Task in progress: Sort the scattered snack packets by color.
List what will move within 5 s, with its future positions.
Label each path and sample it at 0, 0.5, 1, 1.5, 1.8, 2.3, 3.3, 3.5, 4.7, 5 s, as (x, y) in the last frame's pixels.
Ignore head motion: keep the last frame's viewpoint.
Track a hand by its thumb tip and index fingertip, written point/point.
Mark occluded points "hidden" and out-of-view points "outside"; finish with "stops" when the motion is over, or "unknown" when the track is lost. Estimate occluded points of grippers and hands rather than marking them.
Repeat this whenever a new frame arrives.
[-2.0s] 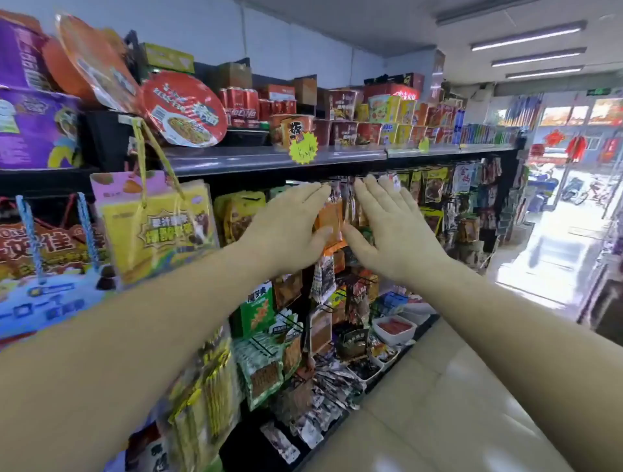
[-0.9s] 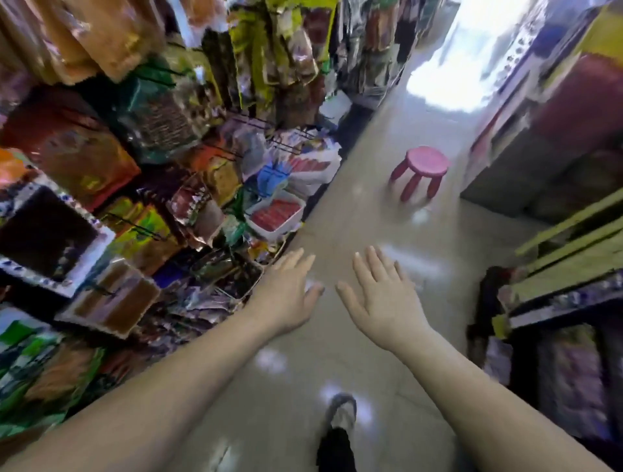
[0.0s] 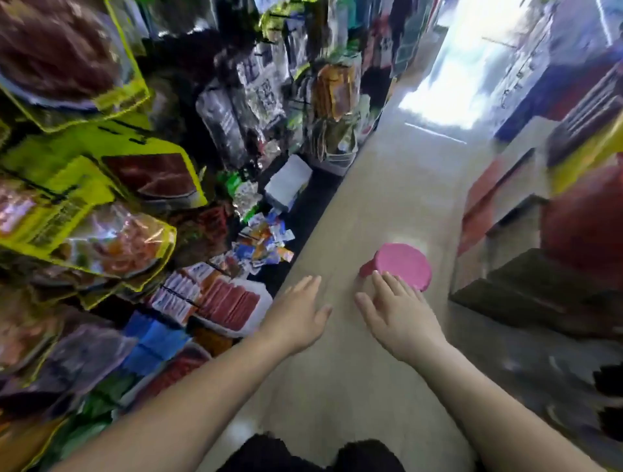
orange snack packet: hidden hidden hidden hidden hidden (258, 231) (258, 231) (258, 231) (274, 225) (280, 220)
left hand: (328, 300)/(316, 271) (346, 182)/(328, 173) (310, 152)/(295, 151) (322, 167)/(306, 171) (319, 187)/(303, 192) (300, 233)/(289, 236) (297, 216)/(290, 217) (294, 217)/(284, 215) (281, 236)/(272, 235) (287, 228)/(285, 232)
right hand: (361, 292)/(377, 267) (361, 171)/(359, 168) (320, 129)/(317, 129) (319, 145)/(313, 150) (312, 169)/(308, 172) (299, 220)/(294, 221) (304, 199)/(313, 196) (297, 202)/(305, 203) (286, 224)/(277, 222) (283, 222)/(284, 221)

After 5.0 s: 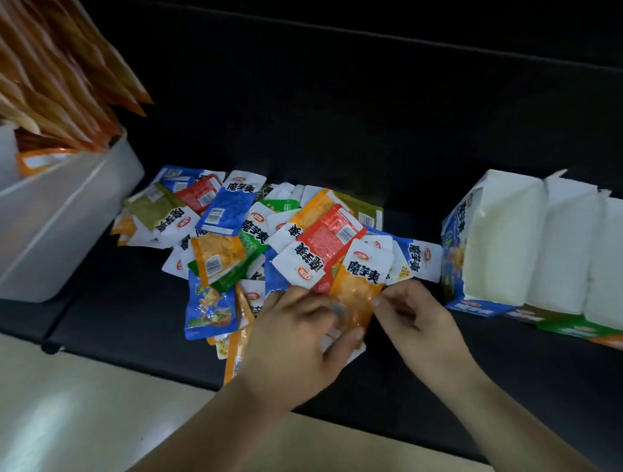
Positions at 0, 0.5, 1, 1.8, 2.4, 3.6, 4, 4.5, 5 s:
orange snack packet: (360, 280) (373, 319) (392, 320) (410, 334) (428, 389) (417, 377) (420, 379) (455, 395) hidden
olive-gold snack packet: hidden (370, 254) (370, 261) (389, 239) (419, 323) (416, 317) (417, 319) (455, 337) hidden
olive-gold snack packet: hidden hidden hidden hidden hidden (364, 262) (388, 242) (431, 307) (510, 354)
red snack packet: (319, 248) (337, 249) (290, 239) stops
left hand: (354, 327)/(338, 320) (315, 287)/(298, 254) (365, 289)/(361, 240) (361, 256)/(358, 279) (390, 326)/(382, 325) (351, 283)/(348, 250) (360, 246)/(355, 246) (417, 322)/(426, 300) (511, 360)/(521, 338)
right hand: (376, 302)/(379, 300) (369, 330)/(388, 285) (385, 324)/(402, 284) (407, 329)/(424, 315) (427, 330)/(453, 292) (409, 338)/(418, 309) (413, 338)/(418, 311) (446, 336)/(457, 305) (532, 377)/(525, 338)

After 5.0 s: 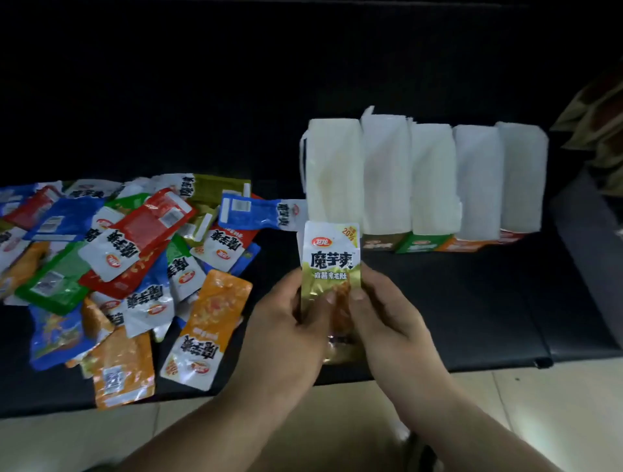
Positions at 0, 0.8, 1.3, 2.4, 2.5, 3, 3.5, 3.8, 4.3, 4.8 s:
olive-gold snack packet: (331, 282) (502, 293) (518, 289) hidden hidden hidden hidden hidden hidden hidden
orange snack packet: (207, 329) (207, 329) (207, 329) (207, 329) (203, 305) (210, 286) (206, 260) (192, 278) (182, 279) (169, 335)
blue snack packet: (263, 213) (263, 213) (263, 213) (263, 213) (263, 213) (263, 213) (229, 202) (239, 240) (260, 317) (268, 318)
green snack packet: (181, 268) (181, 268) (181, 268) (181, 268) (181, 268) (181, 268) (181, 268) (163, 269) (103, 220) (168, 269)
left hand: (330, 287)/(335, 265) (441, 325)/(437, 289) (422, 320)/(413, 277) (190, 333)/(160, 305) (192, 354)/(169, 323) (193, 305)/(186, 289) (171, 301)/(160, 295) (141, 289)/(153, 294) (102, 235)/(105, 234) (177, 318)/(166, 318)
right hand: (354, 296)/(343, 264) (486, 330)/(506, 293) (501, 323)/(522, 294) (224, 311)/(253, 266) (225, 299)/(254, 259) (230, 286)/(249, 270) (230, 232)/(236, 224) (228, 242)/(231, 235) (249, 252)/(249, 244) (254, 318)/(270, 281)

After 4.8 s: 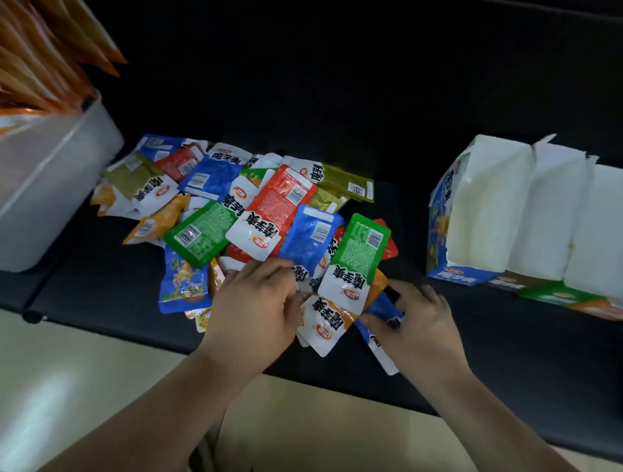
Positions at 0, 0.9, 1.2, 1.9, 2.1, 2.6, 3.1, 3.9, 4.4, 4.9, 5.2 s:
orange snack packet: (336, 316) (336, 316) (336, 316) (374, 354) (376, 361) (442, 441) (526, 411) (521, 366) (520, 353) (518, 336) (518, 336)
blue snack packet: (380, 326) (393, 297) (386, 292) (440, 349) (473, 354) (585, 379) (565, 340) stops
blue snack packet: (308, 245) (316, 262) (322, 262) (440, 347) (473, 352) (584, 379) (598, 363) stops
green snack packet: (354, 263) (354, 263) (354, 263) (394, 283) (413, 295) (503, 360) (561, 352) (514, 362) (474, 358) (458, 346) (458, 346)
left hand: (292, 299)/(286, 297) (317, 287)/(295, 247) (321, 256)/(317, 272) (390, 296)/(359, 266) (397, 310)/(374, 272) (467, 377)/(453, 365) (527, 360)/(527, 351) (491, 367)/(496, 367) (465, 388)/(462, 345) (474, 389)/(470, 353) (460, 377)/(464, 351)
right hand: (360, 321)/(380, 288) (401, 295)/(402, 283) (400, 293)/(393, 278) (445, 345)/(447, 336) (477, 348)/(483, 337) (592, 375)/(599, 362) (553, 421)/(560, 402) (552, 412)/(557, 387) (517, 406)/(503, 369) (509, 385)/(502, 356) (506, 375)/(489, 355)

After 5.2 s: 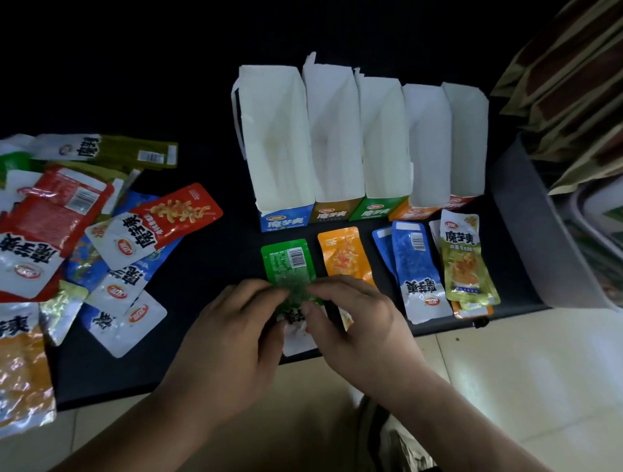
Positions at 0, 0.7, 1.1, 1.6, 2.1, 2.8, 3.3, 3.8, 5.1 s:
red snack packet: (49, 229) (49, 229) (49, 229) (62, 220) (88, 195) (188, 173) (164, 144) hidden hidden
red snack packet: (154, 226) (154, 226) (145, 225) (160, 223) (196, 202) (180, 212) hidden hidden hidden
red snack packet: hidden hidden hidden hidden (11, 218) (75, 224) (146, 199) (211, 176) (211, 176)
bunch of blue snack packets: hidden hidden hidden hidden hidden outside outside outside (14, 345)
left hand: (284, 321)/(289, 294) (125, 318)/(100, 272) (98, 335)/(51, 278) (72, 279)/(44, 249) (97, 233)/(78, 209) (102, 278)/(52, 236) (103, 246)/(100, 223) (103, 284)/(84, 248) outside
right hand: (314, 303)/(306, 289) (150, 303)/(153, 255) (136, 303)/(131, 199) (133, 268)/(142, 206) (187, 242)/(187, 196) (169, 231)/(183, 214) (135, 196)/(127, 170) (164, 240)/(157, 208) (68, 325)/(59, 260)

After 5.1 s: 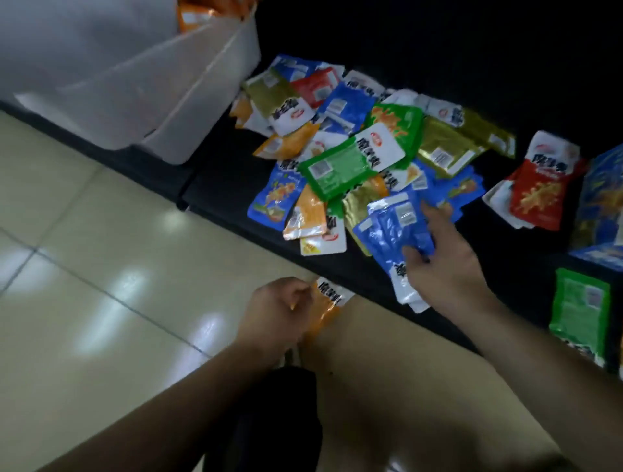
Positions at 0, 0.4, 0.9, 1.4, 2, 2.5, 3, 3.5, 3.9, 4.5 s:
orange snack packet: (326, 304) (328, 298) (401, 362) (486, 300) outside outside outside stops
bunch of blue snack packets: (401, 243) (395, 245) (439, 252) (586, 335) outside outside outside outside outside hidden
left hand: (311, 291)/(313, 293) (326, 312)/(309, 278) (420, 351)/(400, 350) (493, 298)/(487, 300) outside outside outside (572, 372)/(575, 337) (567, 329)/(565, 286) (392, 266)/(387, 221)
right hand: (407, 244)/(421, 196) (406, 247)/(419, 200) (442, 244)/(446, 201) (557, 323)/(579, 283) outside outside outside outside (616, 320)/outside (425, 226)/(443, 176)

